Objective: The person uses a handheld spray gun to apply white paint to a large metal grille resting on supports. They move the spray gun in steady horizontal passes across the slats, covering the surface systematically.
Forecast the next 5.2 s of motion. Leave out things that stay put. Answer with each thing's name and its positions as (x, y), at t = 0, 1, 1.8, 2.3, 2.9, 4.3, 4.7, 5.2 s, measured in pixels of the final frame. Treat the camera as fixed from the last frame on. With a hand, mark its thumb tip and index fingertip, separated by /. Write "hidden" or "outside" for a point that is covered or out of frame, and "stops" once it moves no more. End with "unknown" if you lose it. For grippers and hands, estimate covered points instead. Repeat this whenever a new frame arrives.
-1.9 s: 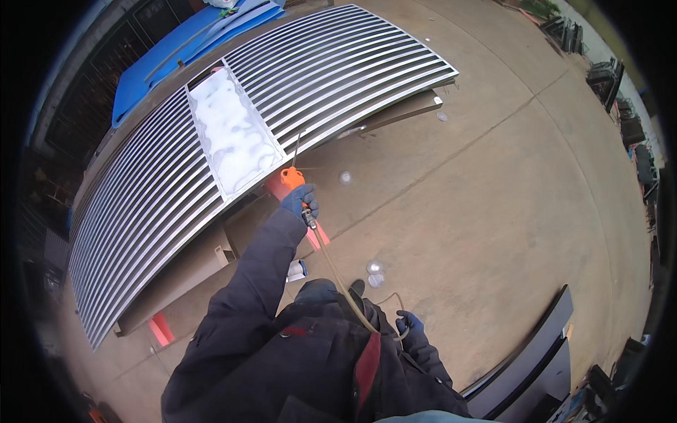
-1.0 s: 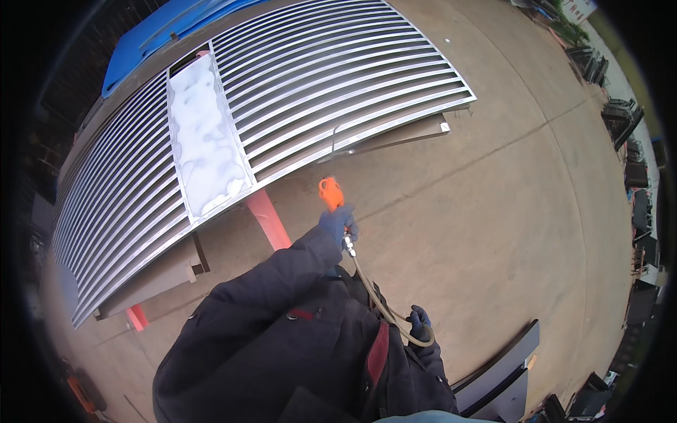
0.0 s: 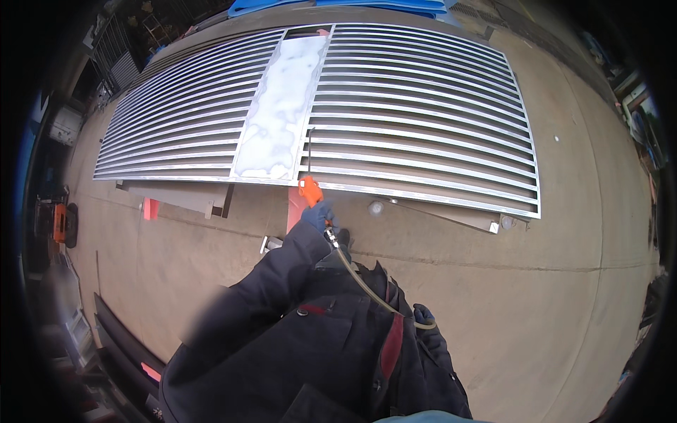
orange air spray gun with thin nozzle: (311, 191) (300, 137) (335, 120) (322, 94) (324, 67) (341, 54) (340, 57) (398, 91)
beige air hose: (376, 298) (368, 275) (365, 262) (373, 228) (378, 178) (373, 154) (377, 153) (419, 228)
left hand: (325, 199)/(324, 202) (322, 148)/(324, 152) (341, 126)/(345, 131) (337, 103)/(339, 109) (340, 75)/(341, 78) (351, 60)/(352, 62) (357, 65)/(359, 68) (409, 98)/(407, 103)
right hand: (415, 311)/(414, 306) (415, 294)/(415, 293) (406, 282)/(407, 279) (416, 264)/(416, 262) (412, 239)/(413, 238) (398, 207)/(401, 204) (398, 216)/(400, 213) (427, 273)/(428, 271)

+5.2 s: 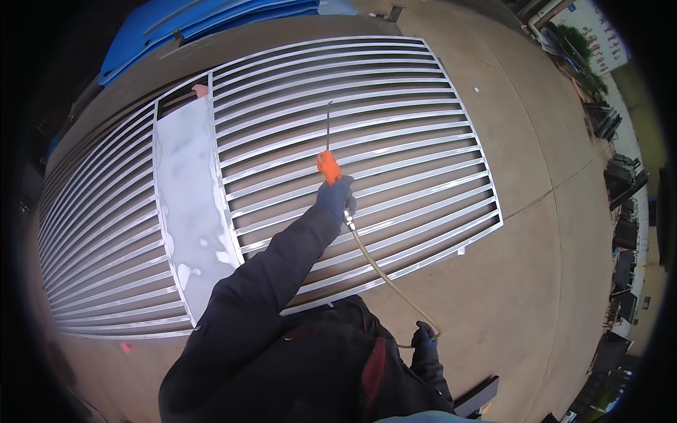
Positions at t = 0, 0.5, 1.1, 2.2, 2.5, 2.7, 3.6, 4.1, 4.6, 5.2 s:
orange air spray gun with thin nozzle: (329, 167) (414, 208) (481, 257) (468, 162) (449, 143) (458, 145) (426, 67) (381, 68) (386, 70) (396, 115)
beige air hose: (394, 287) (418, 315) (438, 350) (457, 275) (460, 251) (459, 255) (466, 177) (446, 176) (429, 187) (457, 224)
left hand: (346, 175)/(344, 180) (427, 224)/(424, 224) (487, 275)/(483, 276) (475, 173)/(473, 176) (461, 153)/(459, 157) (467, 153)/(465, 157) (435, 77)/(436, 79) (394, 76)/(392, 79) (394, 81)/(394, 84) (409, 122)/(408, 126)
right hand: (419, 327)/(418, 322) (447, 332)/(447, 327) (464, 346)/(463, 342) (476, 305)/(473, 302) (478, 294)/(475, 291) (482, 288)/(478, 286) (485, 250)/(480, 243) (482, 244)/(475, 241) (481, 248)/(471, 248) (498, 272)/(486, 271)

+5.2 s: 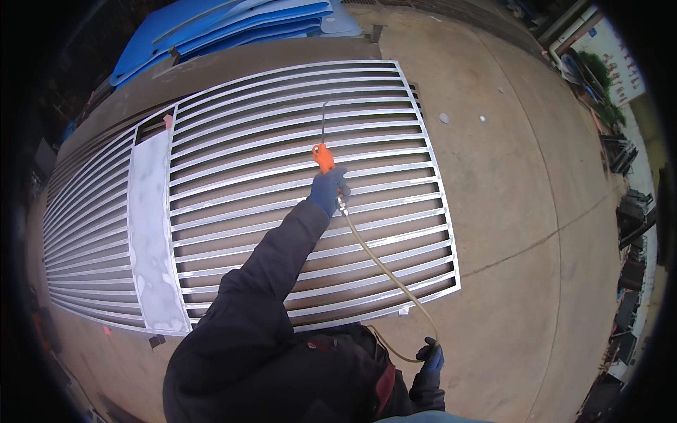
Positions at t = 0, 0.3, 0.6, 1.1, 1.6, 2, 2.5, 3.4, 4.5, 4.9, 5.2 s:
orange air spray gun with thin nozzle: (324, 159) (333, 161) (353, 157) (367, 167) (382, 220) (393, 266) (246, 310) (197, 336) (279, 353) (214, 325) (164, 249)
beige air hose: (399, 282) (393, 291) (397, 289) (410, 298) (422, 325) (424, 348) (369, 347) (335, 346) (356, 376) (331, 368) (273, 324)
left hand: (338, 167)/(338, 171) (345, 172)/(347, 175) (373, 172)/(374, 175) (386, 183)/(386, 187) (398, 234)/(398, 236) (411, 278)/(410, 279) (268, 307)/(269, 310) (218, 336)/(220, 339) (299, 365)/(299, 364) (231, 332)/(232, 332) (182, 251)/(183, 255)
right hand: (436, 345)/(424, 340) (422, 353)/(411, 349) (421, 366)/(410, 361) (424, 373)/(413, 367) (435, 381)/(422, 374) (431, 396)/(419, 387) (417, 389)/(408, 385) (399, 364)/(386, 364) (407, 403)/(393, 400) (400, 376)/(385, 373) (346, 369)/(334, 366)

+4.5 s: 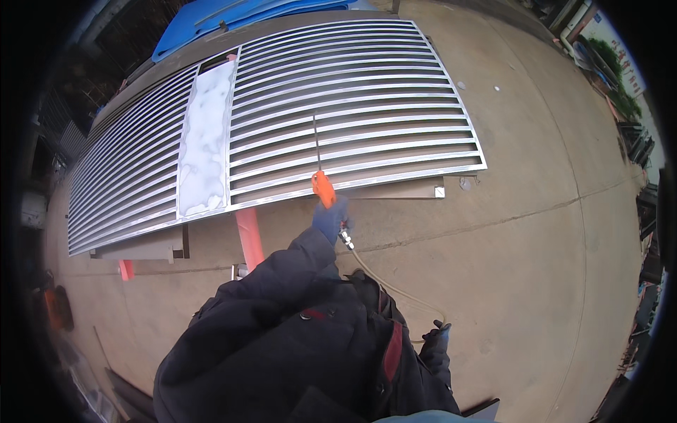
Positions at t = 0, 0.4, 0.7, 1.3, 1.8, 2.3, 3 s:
orange air spray gun with thin nozzle: (324, 189) (262, 171) (226, 121) (232, 59) (278, 137) (445, 231) (258, 170)
beige air hose: (394, 289) (369, 266) (314, 201) (290, 137) (343, 251) (387, 332) (342, 265)
left hand: (342, 204)/(342, 207) (278, 176)/(277, 180) (243, 121)/(242, 126) (248, 65)/(247, 69) (295, 144)/(293, 149) (446, 251)/(442, 251) (277, 178)/(278, 183)
right hand: (449, 322)/(434, 320) (442, 269)/(426, 271) (388, 237)/(375, 244) (332, 208)/(338, 199) (405, 284)/(409, 279) (410, 358)/(412, 354) (411, 286)/(411, 281)

